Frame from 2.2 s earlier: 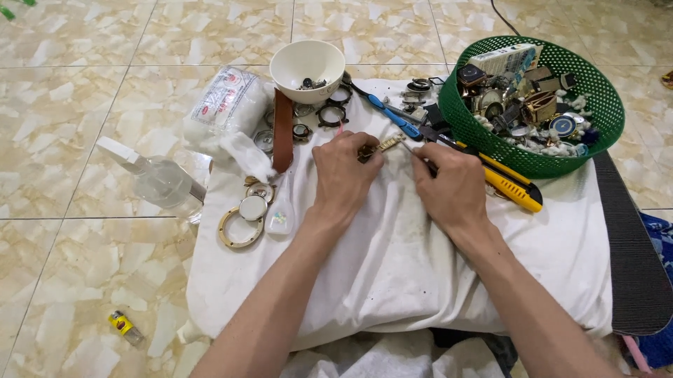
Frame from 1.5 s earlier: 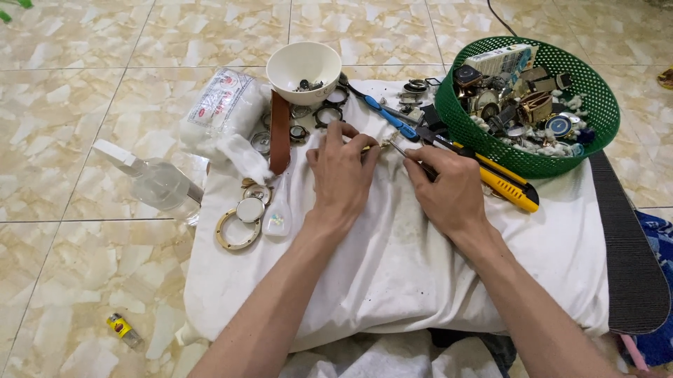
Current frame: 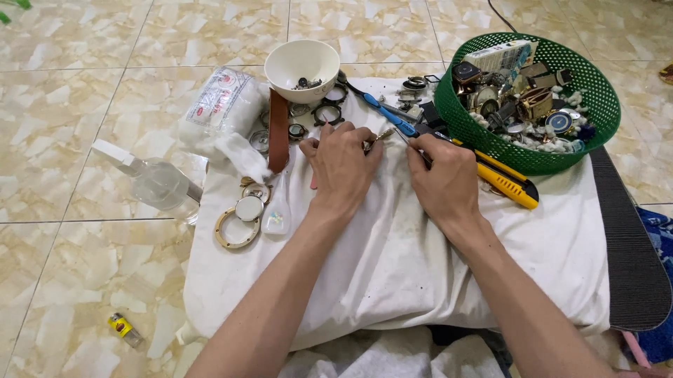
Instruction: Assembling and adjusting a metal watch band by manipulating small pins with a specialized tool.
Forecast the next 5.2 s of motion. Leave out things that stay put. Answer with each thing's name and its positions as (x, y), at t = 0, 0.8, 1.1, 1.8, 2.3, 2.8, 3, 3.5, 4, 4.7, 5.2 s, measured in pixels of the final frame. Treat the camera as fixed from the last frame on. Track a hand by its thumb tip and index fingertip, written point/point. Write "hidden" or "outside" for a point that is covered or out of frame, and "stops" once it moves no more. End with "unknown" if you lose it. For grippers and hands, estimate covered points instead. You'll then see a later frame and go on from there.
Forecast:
thin metal pin tool with dark handle: (419, 152) (417, 150) (414, 153) (417, 152) (414, 154) (415, 155) (413, 155) (405, 159) (413, 152) stops
right hand: (413, 148)/(408, 142) (413, 146)/(407, 140) (406, 149)/(402, 149) (411, 149)/(407, 145) (407, 152)/(402, 147) (408, 151)/(402, 146) (404, 153)/(399, 149) (398, 158)/(394, 155) (408, 152)/(404, 149) (405, 152)/(402, 147) (410, 150)/(405, 146)

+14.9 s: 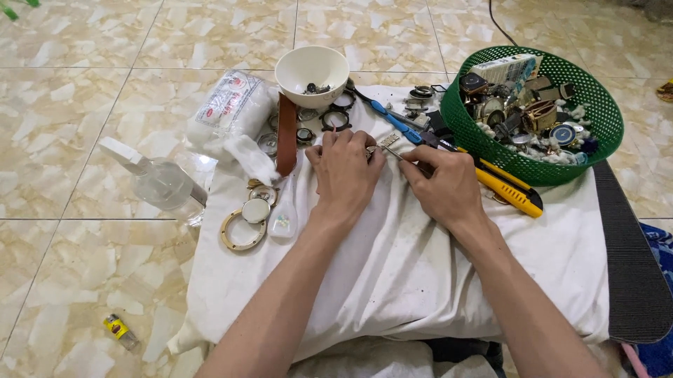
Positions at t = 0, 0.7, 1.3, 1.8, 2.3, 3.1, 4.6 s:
thin metal pin tool with dark handle: (410, 162) (423, 157) (415, 160) (416, 158) (425, 156) (410, 162) (421, 156)
right hand: (404, 162)/(401, 157) (417, 154)/(412, 150) (409, 160)/(404, 154) (409, 159)/(404, 151) (419, 154)/(415, 147) (404, 164)/(398, 154) (414, 155)/(411, 148)

